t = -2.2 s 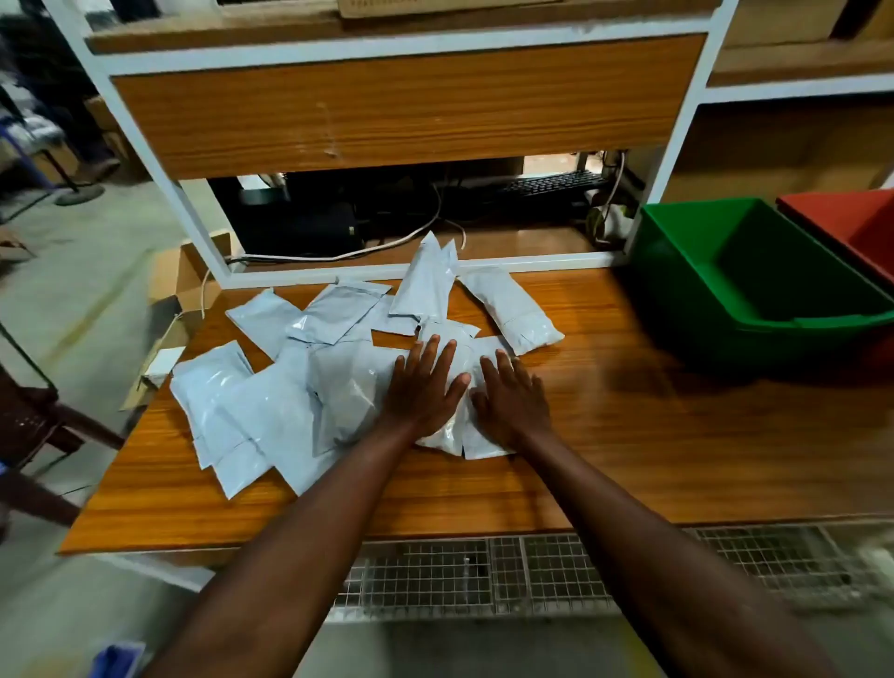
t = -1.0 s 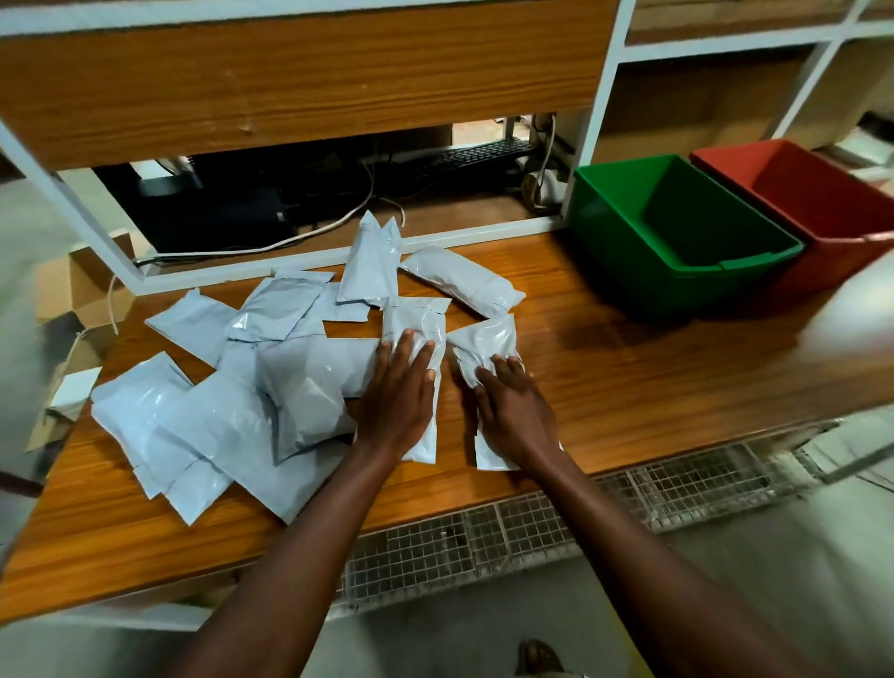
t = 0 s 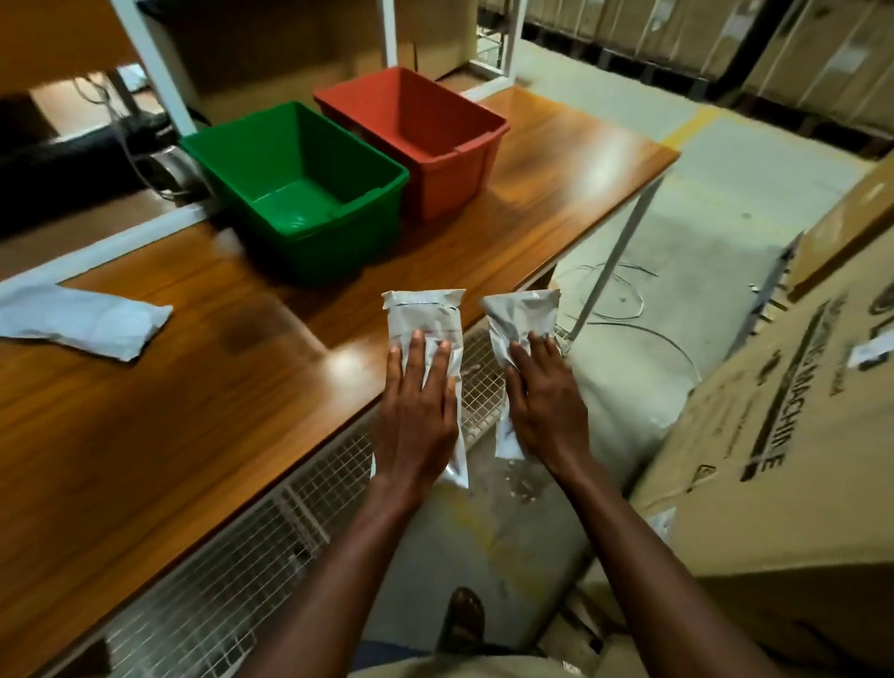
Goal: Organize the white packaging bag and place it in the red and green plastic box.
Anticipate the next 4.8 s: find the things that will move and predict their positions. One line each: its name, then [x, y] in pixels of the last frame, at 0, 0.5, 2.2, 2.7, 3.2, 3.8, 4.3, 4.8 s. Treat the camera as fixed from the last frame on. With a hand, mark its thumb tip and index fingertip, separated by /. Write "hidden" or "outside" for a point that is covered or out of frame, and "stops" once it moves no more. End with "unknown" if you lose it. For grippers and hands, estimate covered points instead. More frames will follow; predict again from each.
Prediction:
white packaging bag: [422, 384] [518, 291] [410, 84] [389, 148] [390, 168] [395, 140] stops
white packaging bag: [522, 372] [597, 292] [457, 54] [427, 128] [434, 136] [436, 146] stops
left hand: [448, 382]/[440, 343] [538, 289]/[529, 264] [413, 72]/[389, 57] [402, 139]/[380, 127] [405, 166]/[387, 146] [439, 75]/[402, 71] [482, 158]/[439, 158] [443, 340]/[379, 350]
right hand: [511, 368]/[513, 345] [587, 290]/[587, 274] [436, 60]/[422, 58] [411, 145]/[407, 128] [421, 144]/[411, 147] [448, 72]/[438, 80] [489, 147]/[470, 143] [451, 321]/[407, 303]

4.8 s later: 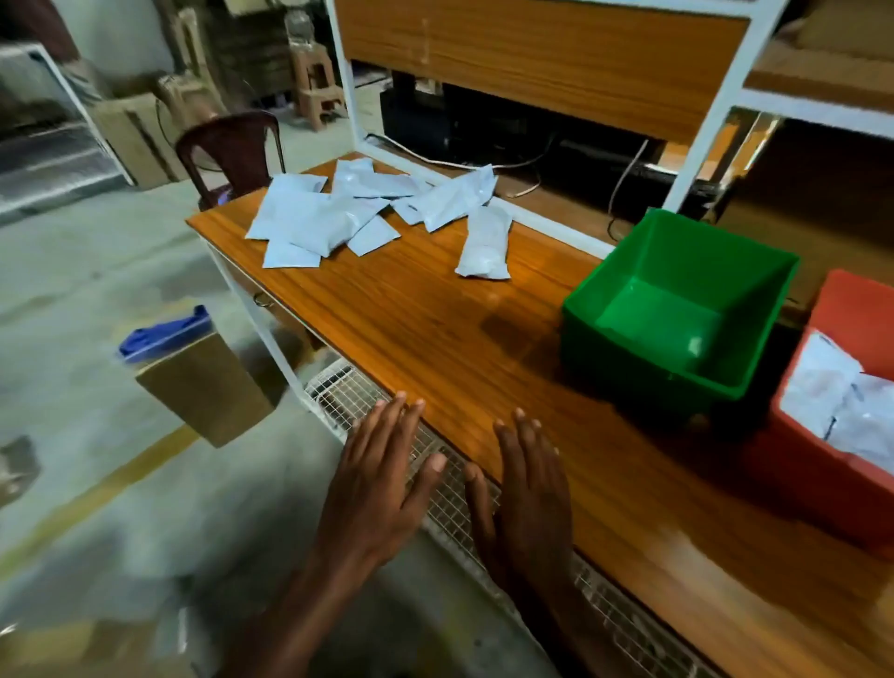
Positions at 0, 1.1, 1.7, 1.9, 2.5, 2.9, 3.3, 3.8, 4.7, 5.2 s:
white packaging bag: [455, 199] [455, 199] [455, 191] [460, 206] [460, 208] [450, 247] [402, 337] [350, 477] [625, 521] [681, 369]
white packaging bag: [486, 242] [486, 242] [476, 242] [480, 250] [472, 258] [457, 303] [389, 415] [313, 598] outside [797, 472]
left hand: [435, 454]/[421, 396] [384, 225]/[381, 199] [447, 187]/[462, 182] [462, 196]/[474, 196] [456, 205]/[473, 198] [444, 246]/[465, 237] [388, 338]/[421, 333] [320, 490]/[361, 497] [617, 539]/[677, 546] [697, 389]/[740, 355]
right hand: [472, 466]/[499, 421] [430, 232]/[463, 219] [457, 207]/[480, 203] [457, 216]/[479, 213] [463, 227]/[480, 220] [450, 267]/[475, 256] [381, 377]/[414, 373] [301, 561]/[336, 578] [660, 635]/[737, 659] [793, 438]/[856, 417]

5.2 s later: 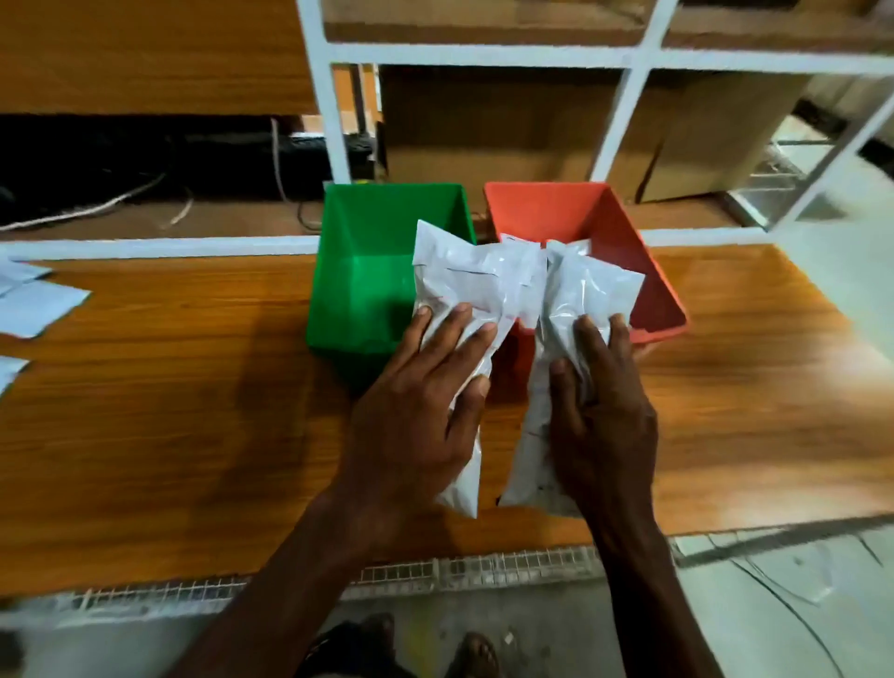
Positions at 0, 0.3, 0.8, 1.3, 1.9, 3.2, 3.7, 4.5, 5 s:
white packaging bag: [458, 363] [368, 258] [375, 244] [378, 299] [373, 293] stops
white packaging bag: [573, 380] [479, 278] [429, 271] [427, 306] [425, 299] stops
left hand: [481, 376]/[491, 322] [392, 264]/[396, 217] [397, 244]/[400, 216] [398, 312]/[392, 274] [386, 248]/[376, 219] outside outside outside outside
right hand: [560, 364]/[582, 319] [470, 263]/[486, 218] [413, 248]/[418, 231] [408, 300]/[422, 270] [412, 245]/[417, 236] outside outside outside outside

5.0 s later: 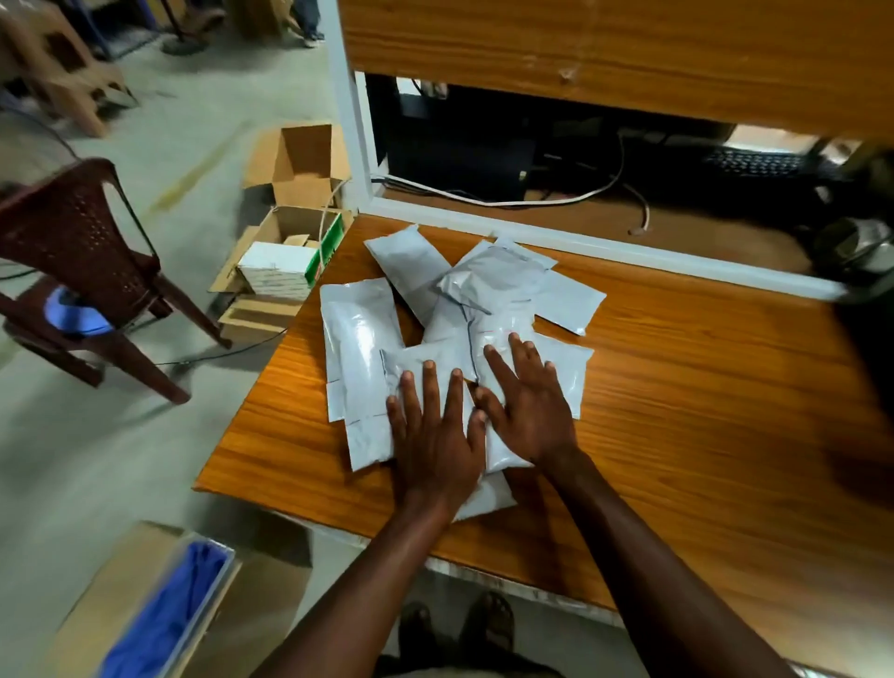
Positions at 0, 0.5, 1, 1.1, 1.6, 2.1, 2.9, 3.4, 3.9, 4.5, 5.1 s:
white packaging bag: [444, 431] [457, 439] [594, 506] [636, 534] outside outside outside outside outside outside outside
white packaging bag: [506, 389] [532, 411] [732, 570] [785, 619] outside outside outside outside outside outside outside
left hand: [478, 413]/[453, 372] [475, 423]/[465, 384] [629, 505]/[637, 451] [678, 538]/[690, 482] outside outside outside outside outside outside outside
right hand: [483, 387]/[491, 352] [521, 409]/[522, 375] [717, 565]/[733, 523] [772, 613]/[789, 573] outside outside outside outside outside outside outside

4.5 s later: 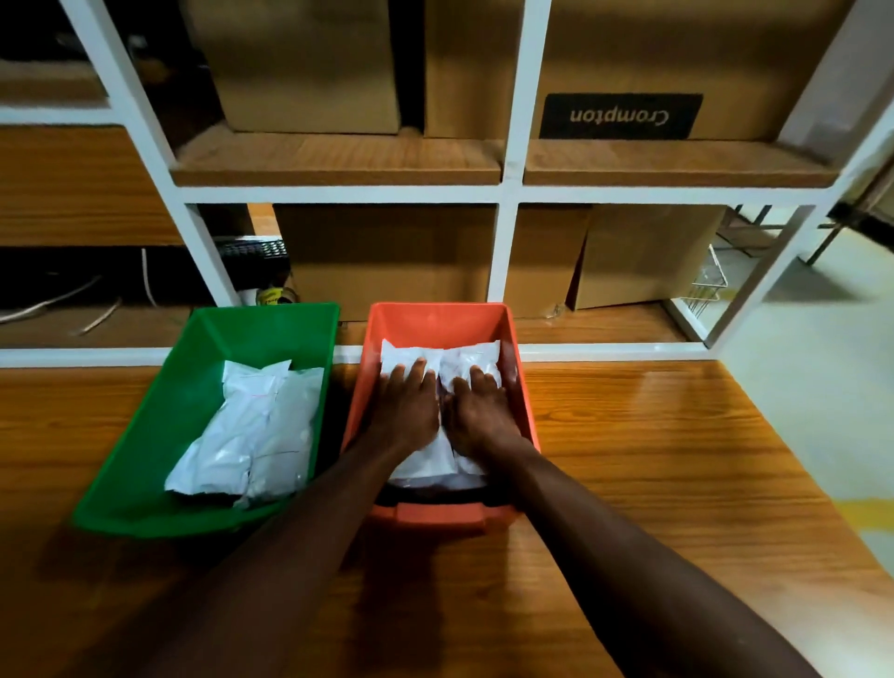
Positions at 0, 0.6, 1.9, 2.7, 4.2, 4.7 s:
white packaging bag: [415, 414] [395, 416] stops
left hand: [431, 403]/[430, 370] [431, 385]/[424, 359] outside outside outside outside
right hand: [448, 397]/[464, 392] [441, 386]/[448, 383] outside outside outside outside

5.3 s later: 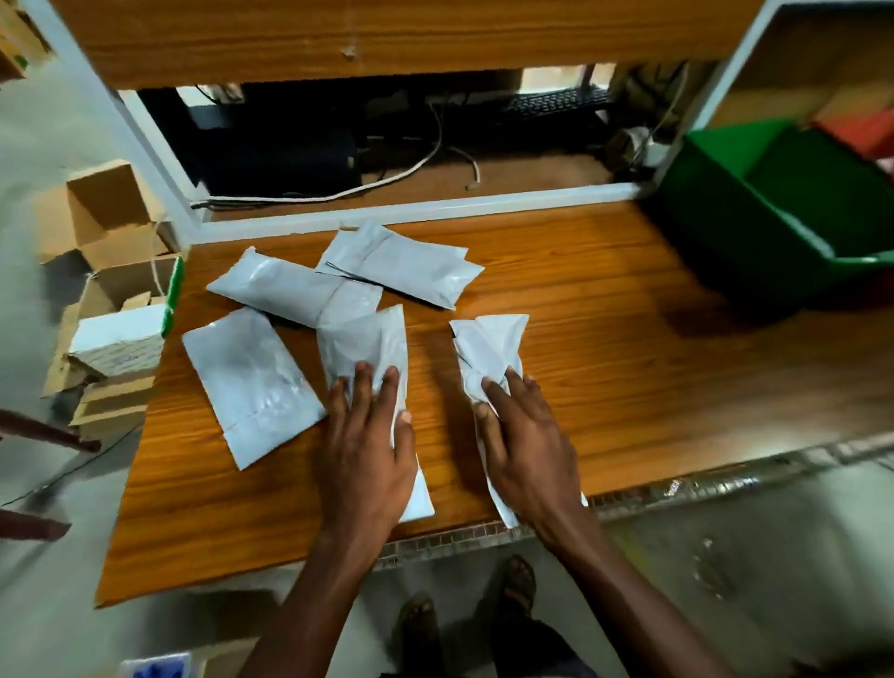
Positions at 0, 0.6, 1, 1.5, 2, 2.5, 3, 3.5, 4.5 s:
white packaging bag: [374, 415] [660, 471] [866, 526] outside outside outside [743, 196] [723, 226] [890, 175]
white packaging bag: [510, 417] [805, 545] outside outside outside outside [789, 187] [761, 222] outside
left hand: [407, 417]/[389, 369] [692, 488]/[691, 439] outside outside outside outside [772, 184]/[744, 166] [755, 215]/[726, 195] outside/[876, 157]
right hand: [484, 409]/[484, 382] [782, 522]/[782, 488] outside outside outside outside [789, 177]/[773, 180] [753, 218]/[749, 194] outside

